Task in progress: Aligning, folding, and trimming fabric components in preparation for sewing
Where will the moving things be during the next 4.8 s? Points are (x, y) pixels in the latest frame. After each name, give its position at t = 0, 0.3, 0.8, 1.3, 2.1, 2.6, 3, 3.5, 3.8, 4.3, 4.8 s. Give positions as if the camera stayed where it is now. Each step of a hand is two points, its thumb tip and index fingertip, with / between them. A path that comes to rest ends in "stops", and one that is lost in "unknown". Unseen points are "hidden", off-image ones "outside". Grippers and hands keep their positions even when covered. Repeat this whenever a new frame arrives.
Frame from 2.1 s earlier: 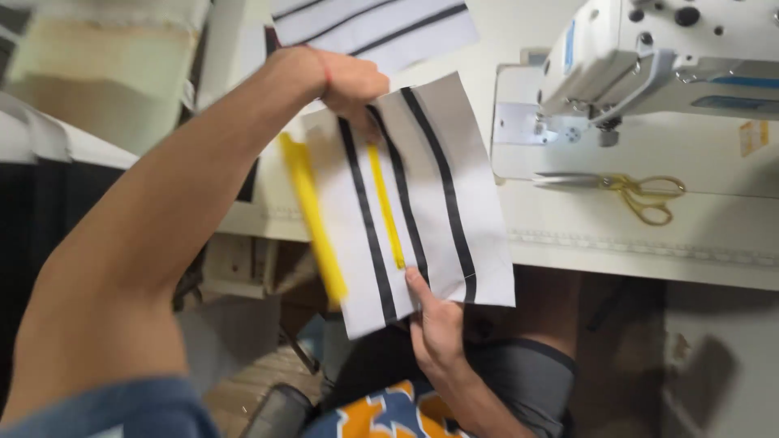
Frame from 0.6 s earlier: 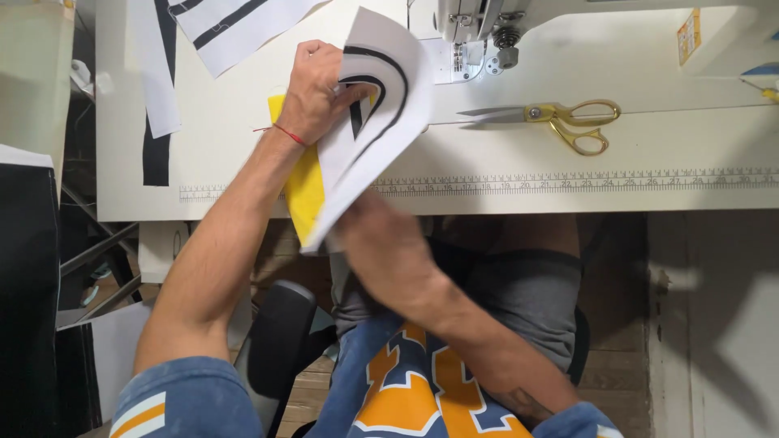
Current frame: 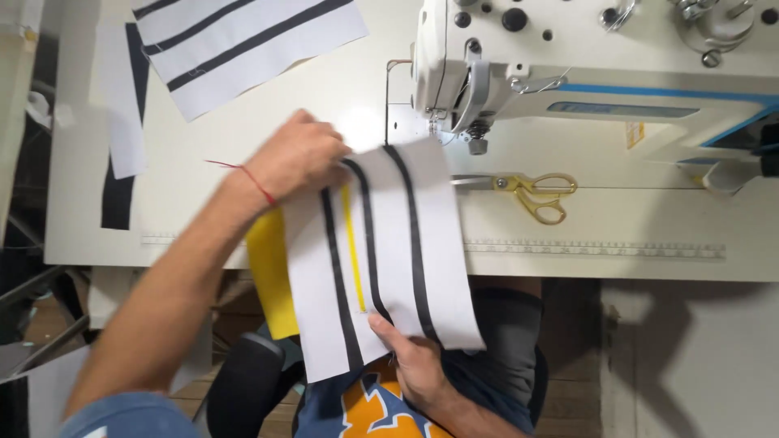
white striped fabric panel with yellow zipper and lining: (371, 255) (350, 233) (399, 188) (443, 185) (436, 195) stops
left hand: (352, 186)/(330, 178) (305, 181)/(279, 169) (371, 129)/(363, 94) (433, 105)/(437, 71) (432, 119)/(436, 91) (426, 120)/(424, 84) (421, 112)/(430, 71) (408, 111)/(419, 72) (406, 111)/(415, 77) (424, 109)/(414, 79) (419, 123)/(413, 72)
right hand: (373, 320)/(377, 310) (382, 290)/(388, 259) (435, 234)/(437, 231) (456, 242)/(465, 234) (446, 256)/(467, 240) (442, 263)/(466, 246) (444, 263)/(466, 248) (438, 263)/(475, 247) (437, 265)/(476, 248) (437, 266)/(471, 250) (440, 266)/(468, 251)

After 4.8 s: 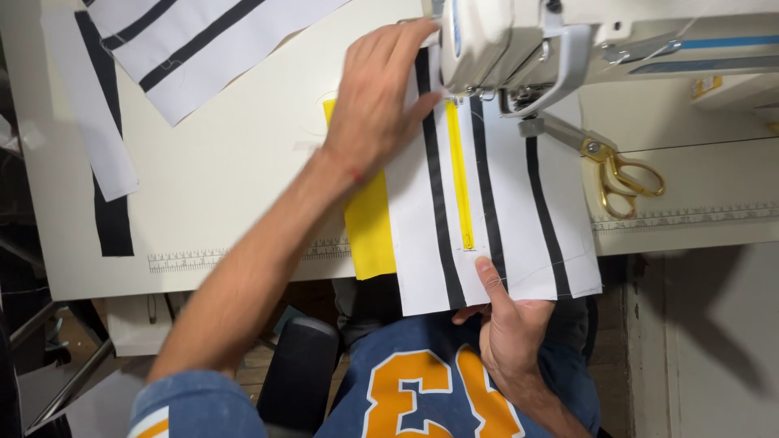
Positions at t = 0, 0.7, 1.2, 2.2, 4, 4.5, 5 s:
white striped fabric panel with yellow zipper and lining: (469, 183) (465, 175) (475, 212) (472, 190) (460, 171) (464, 170) (466, 175)
left hand: (443, 98)/(436, 37) (444, 244)/(434, 249) (423, 243)/(460, 215) (460, 334)/(480, 272) (471, 220)/(471, 138) stops
right hand: (481, 262)/(508, 238) (523, 293)/(568, 283) (430, 329)/(431, 271) (493, 307)/(495, 301) unknown

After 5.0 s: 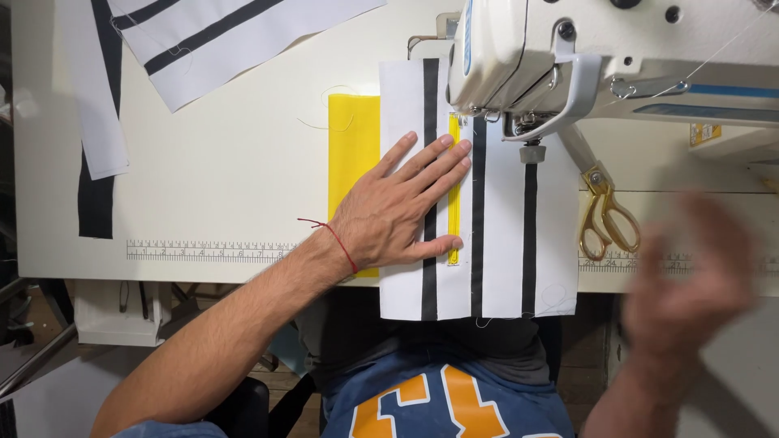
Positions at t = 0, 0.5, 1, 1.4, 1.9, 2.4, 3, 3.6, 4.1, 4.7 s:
white striped fabric panel with yellow zipper and lining: (460, 191) (463, 185) (461, 184) (461, 177) (463, 163) (464, 149) (465, 135) (465, 125) (456, 118) (449, 113)
left hand: (462, 242)/(472, 157) (466, 236)/(474, 155) (456, 248)/(456, 166) (456, 241)/(458, 158) (459, 228)/(462, 146) (458, 212)/(462, 131) (460, 190)/(459, 105) (462, 168)/(456, 83) (461, 164)/(462, 91) (461, 165)/(453, 94)
right hand: (609, 228)/(624, 201) (468, 259)/(466, 226) (467, 255)/(467, 224) (468, 248)/(467, 220) (471, 234)/(468, 208) (473, 218)/(470, 193) (474, 196)/(471, 169) (475, 176)/(473, 144) (474, 194)/(467, 175) (477, 187)/(468, 165)

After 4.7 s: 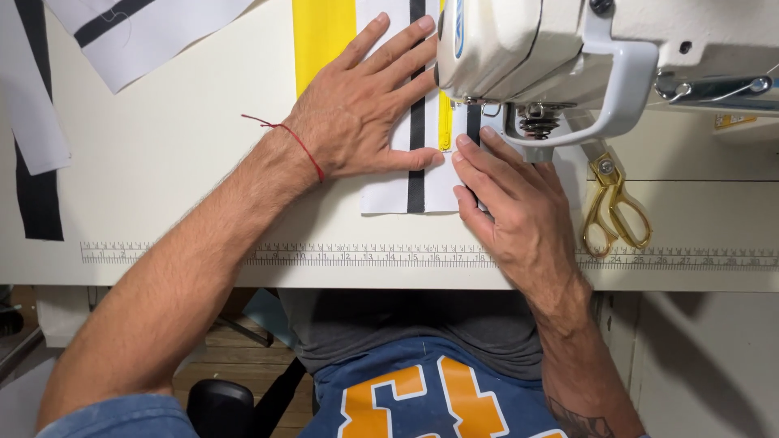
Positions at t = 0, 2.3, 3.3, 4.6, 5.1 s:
white striped fabric panel with yellow zipper and lining: (432, 97) hidden (414, 19) (200, 152) (65, 182)
gold-handled scissors: (609, 179) (595, 185) (539, 300) (412, 167) (566, 228)
right hand: (463, 183)/(454, 159) (617, 239)/(646, 198) (532, 350)/(528, 284) (410, 183)/(398, 201) (564, 285)/(583, 236)

